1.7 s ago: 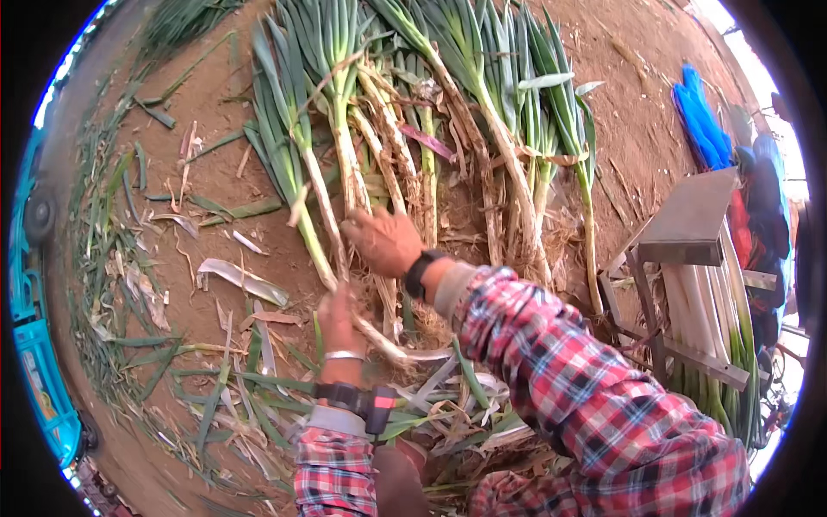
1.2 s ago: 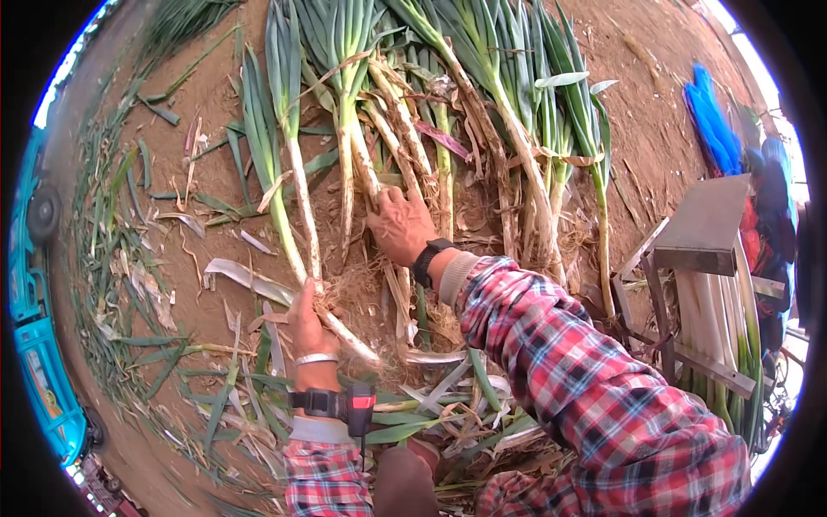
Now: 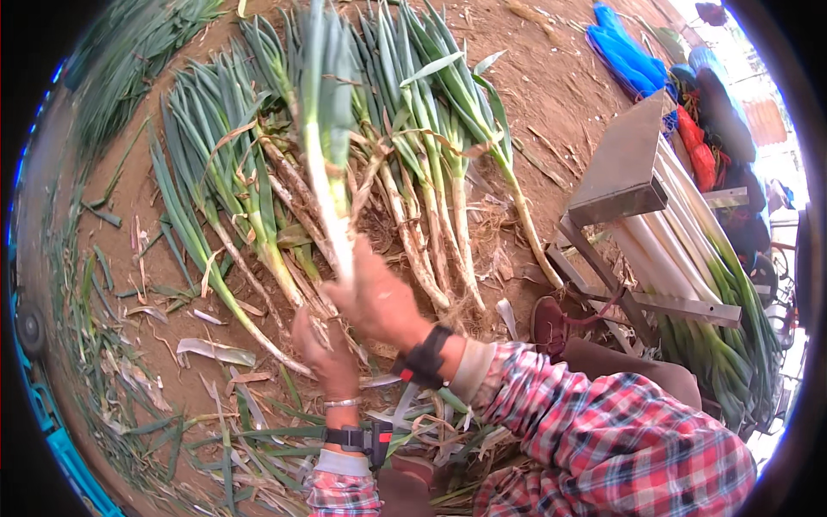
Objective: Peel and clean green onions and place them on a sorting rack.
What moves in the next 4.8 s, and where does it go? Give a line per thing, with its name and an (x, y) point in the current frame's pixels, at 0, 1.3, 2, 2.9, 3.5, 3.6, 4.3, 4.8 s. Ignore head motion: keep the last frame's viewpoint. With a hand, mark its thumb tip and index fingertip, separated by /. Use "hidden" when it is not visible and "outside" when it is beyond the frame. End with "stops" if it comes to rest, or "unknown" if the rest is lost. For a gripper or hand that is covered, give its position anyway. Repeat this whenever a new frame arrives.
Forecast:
thick green onion: (328, 207) hidden outside outside hidden hidden hidden hidden
right hand: (335, 286)/(359, 249) outside outside outside unknown

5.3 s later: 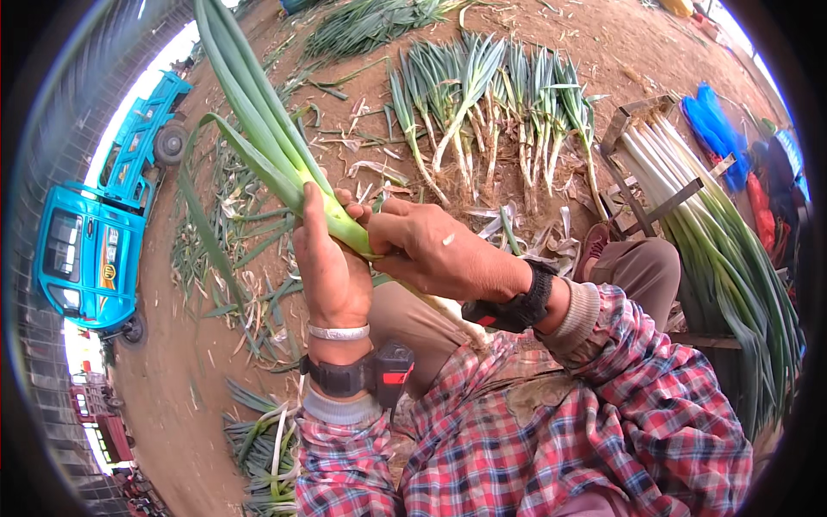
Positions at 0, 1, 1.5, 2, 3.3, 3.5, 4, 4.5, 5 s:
thick green onion: (339, 222) (307, 234) (263, 266) (201, 310) (335, 191) (413, 160) (582, 51) outside hidden
left hand: (305, 187)/(329, 175) (261, 194)/(257, 184) (202, 230)/(212, 226) (148, 301)/(151, 303) (242, 215)/(253, 187) (321, 162)/(340, 131) (519, 130)/(469, 60) (547, 40)/(517, 0) (682, 114)/(681, 80)
right hand: (381, 265)/(393, 247) (491, 294)/(504, 281) (507, 347)/(521, 338) (535, 274)/(546, 267) (567, 210)/(568, 175) (520, 190)/(501, 160) (660, 15)/(626, 0) unknown

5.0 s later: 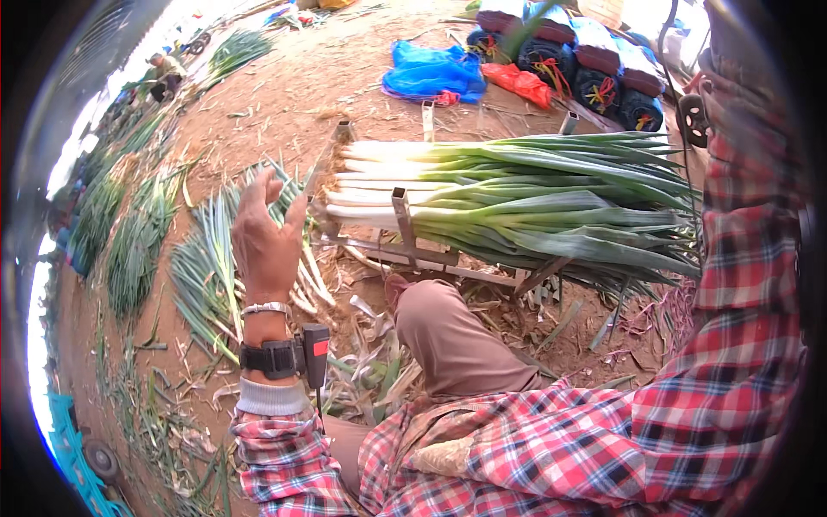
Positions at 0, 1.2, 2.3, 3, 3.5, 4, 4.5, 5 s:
slender green onion: hidden hidden (266, 254) (266, 254) (266, 254) (263, 261) (248, 264) (244, 291)
left hand: (298, 199)/(271, 171) (373, 223)/(364, 204) (309, 352)/(309, 349) (301, 324)/(311, 325) (314, 347)/(321, 348) (315, 346)/(322, 348) (289, 319)/(289, 317) (299, 339)/(299, 343)
right hand: outside (436, 199)/(425, 190) (322, 271)/(328, 270) (320, 279)/(328, 279) (339, 270)/(340, 261) (310, 305)/(316, 308) (304, 311)/(307, 311) (295, 356)/(299, 342)

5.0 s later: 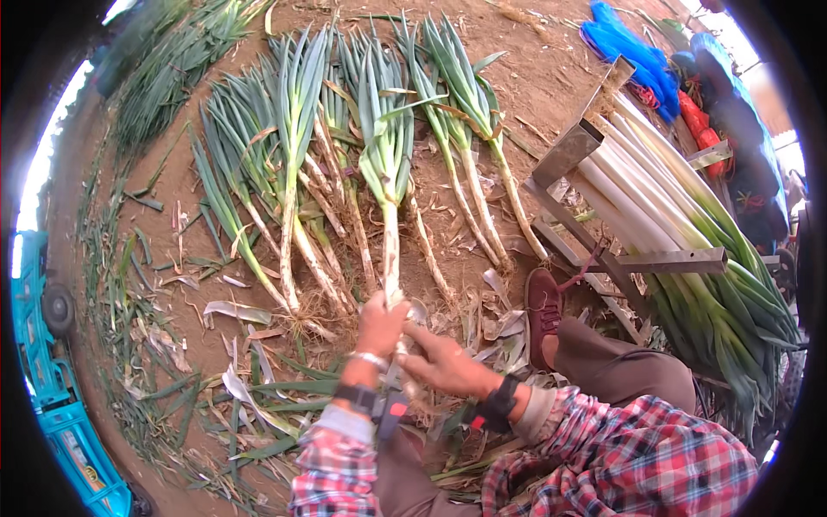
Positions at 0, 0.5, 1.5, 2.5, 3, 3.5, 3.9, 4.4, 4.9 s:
slender green onion: (390, 213) (426, 377) hidden hidden hidden hidden outside outside hidden
left hand: (406, 303)/(397, 302) (427, 450)/(407, 409) outside unknown
right hand: (406, 343)/(410, 314) (390, 323)/(363, 286) outside outside unknown

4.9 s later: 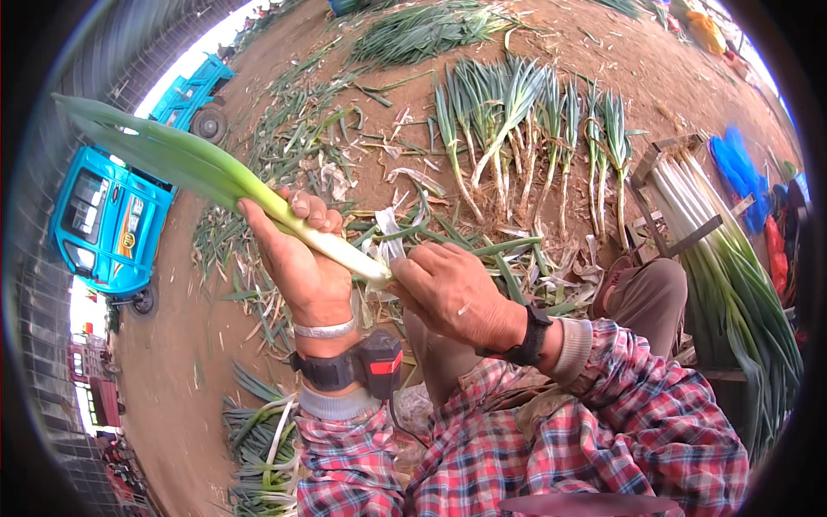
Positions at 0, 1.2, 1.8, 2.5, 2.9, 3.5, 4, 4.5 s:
slender green onion: (310, 233) (261, 288) (247, 226) (287, 207) (287, 257) (235, 287) (223, 319) (260, 306)
left hand: (244, 200)/(286, 192) (189, 267)/(216, 247) (211, 208)/(226, 188) (239, 178)/(262, 156) (211, 208)/(224, 200) (160, 272)/(180, 268) (177, 301)/(180, 285) (204, 288)/(213, 270)
right hand: (401, 292)/(409, 277) (554, 248)/(550, 258) (394, 295)/(400, 280) (401, 308)/(397, 292) (496, 316)/(492, 305) (498, 290)/(486, 246) (402, 363)/(394, 347) (409, 346)/(410, 333)

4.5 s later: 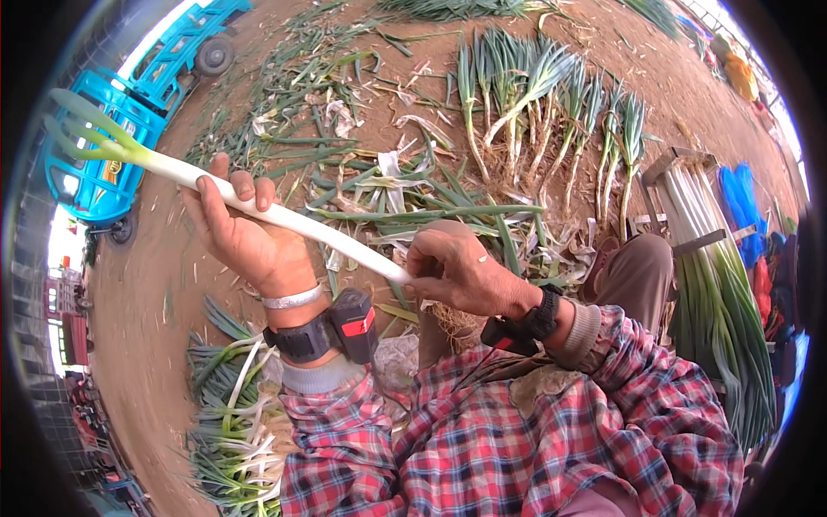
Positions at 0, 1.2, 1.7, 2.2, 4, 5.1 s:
slender green onion: (258, 209) (231, 248) (225, 279) (251, 256) hidden hidden
left hand: (197, 180)/(211, 163) (155, 230)/(168, 215) (166, 284)/(173, 269) (197, 251)/(189, 253) (255, 290)/(258, 285) (469, 171)/(465, 174)
right hand: (415, 283)/(419, 269) (446, 290)/(430, 249) (505, 236)/(495, 214) (420, 285)/(424, 277) (543, 233)/(538, 228) (506, 150)/(504, 158)

